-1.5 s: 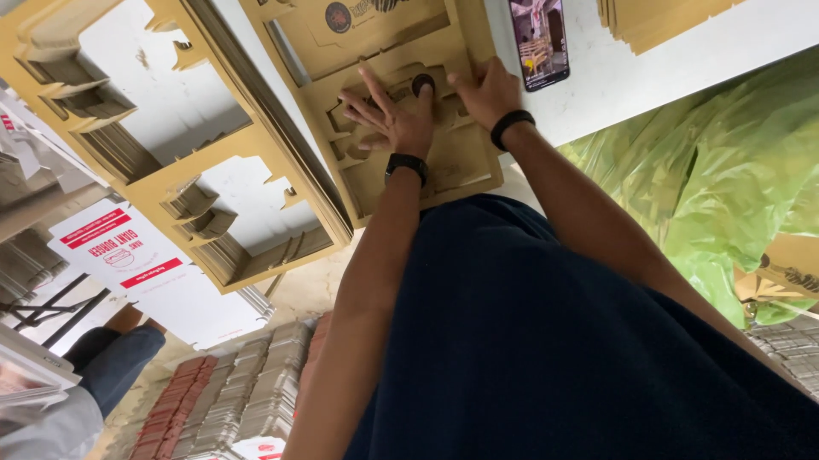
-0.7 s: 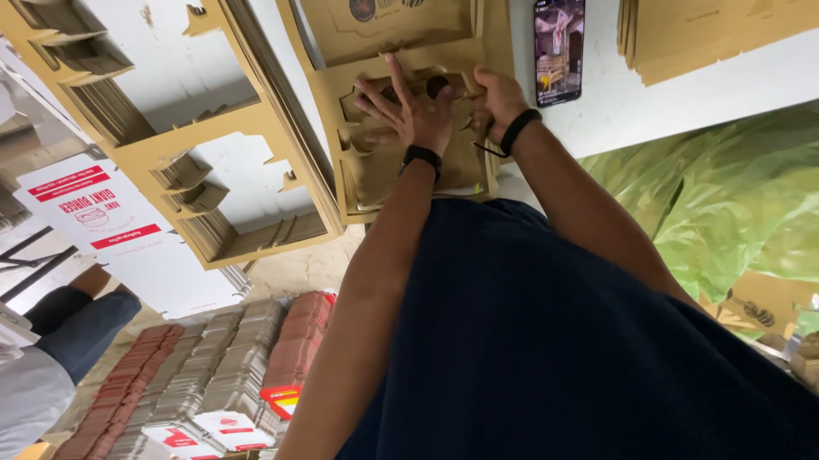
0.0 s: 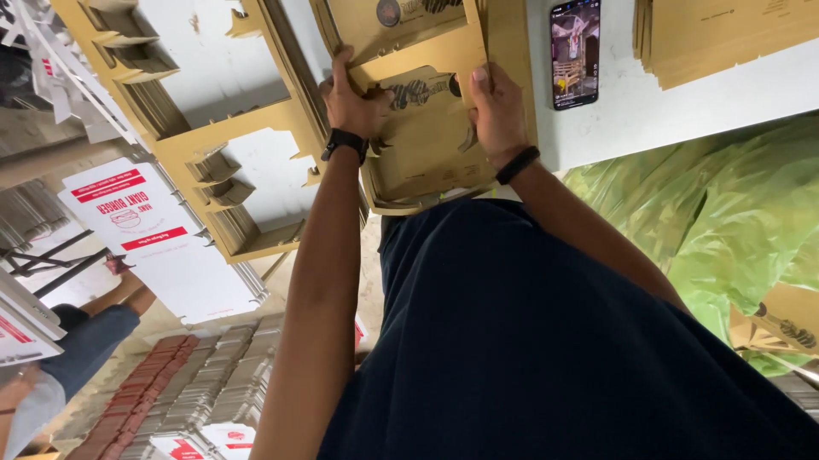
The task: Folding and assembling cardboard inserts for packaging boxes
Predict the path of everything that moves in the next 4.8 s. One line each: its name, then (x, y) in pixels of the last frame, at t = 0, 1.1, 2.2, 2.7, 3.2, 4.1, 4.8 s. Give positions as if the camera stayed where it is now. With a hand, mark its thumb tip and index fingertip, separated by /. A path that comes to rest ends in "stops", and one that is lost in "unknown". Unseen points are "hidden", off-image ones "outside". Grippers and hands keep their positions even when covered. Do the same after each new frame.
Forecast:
bunch of brown die-cut cardboard frames: (412, 59) (443, 74) (199, 246) (124, 227) (37, 215) (236, 130) (218, 134)
left hand: (387, 95)/(351, 51) (348, 122)/(333, 84) (133, 307)/(81, 296) (75, 277)/(3, 260) outside (205, 164)/(177, 133) (98, 79)/(7, 68)
right hand: (476, 69)/(479, 95) (559, 79)/(543, 109) (313, 214)/(301, 178) (247, 196)/(232, 170) (194, 172)/(159, 143) (290, 139)/(294, 94) (294, 131)/(306, 101)

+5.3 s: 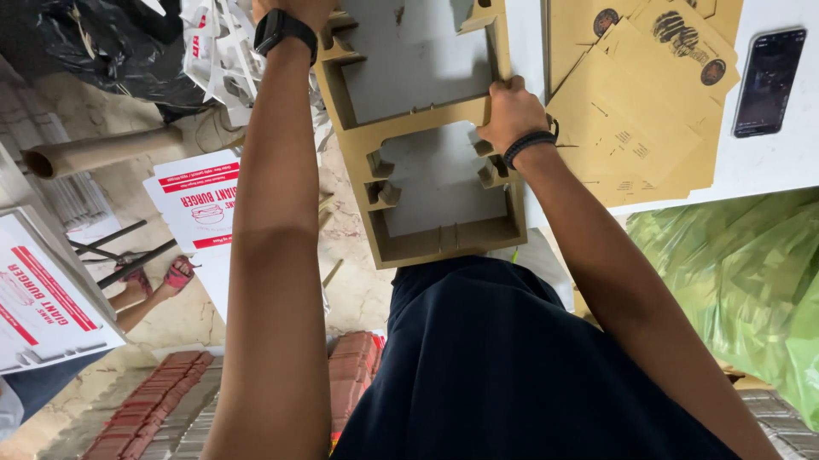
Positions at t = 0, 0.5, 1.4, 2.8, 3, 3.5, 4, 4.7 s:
bunch of brown die-cut cardboard frames: (416, 123) (416, 123) (453, 117) stops
bunch of brown printed box blanks: (646, 96) (646, 96) (626, 95) (661, 147) (648, 163) (662, 148) (687, 155) (760, 106)
right hand: (478, 131)/(496, 102) (480, 131)/(495, 105) (676, 70)/(748, 15) (761, 155)/(758, 137) (733, 162)/(729, 162) (769, 131)/(783, 121) (789, 138)/(807, 130) outside

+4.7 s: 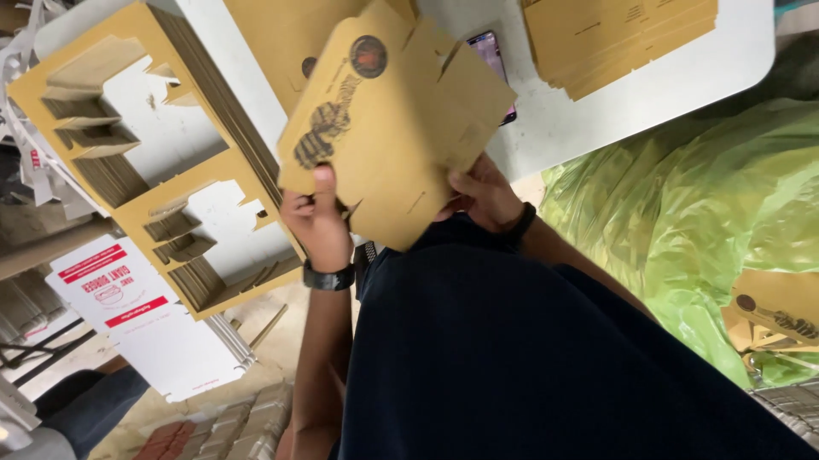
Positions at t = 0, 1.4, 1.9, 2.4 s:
bunch of brown printed box blanks: (397, 128) (630, 22) (618, 19) (618, 19)
bunch of brown printed box blanks: (190, 243) (190, 243) (346, 154) (325, 163)
left hand: (324, 168)/(323, 181) (354, 195)/(320, 177) (377, 189)/(334, 166) (357, 192)/(348, 164)
right hand: (459, 174)/(446, 140) (662, 36)/(651, 37) (428, 109)/(454, 56) (441, 105)/(463, 77)

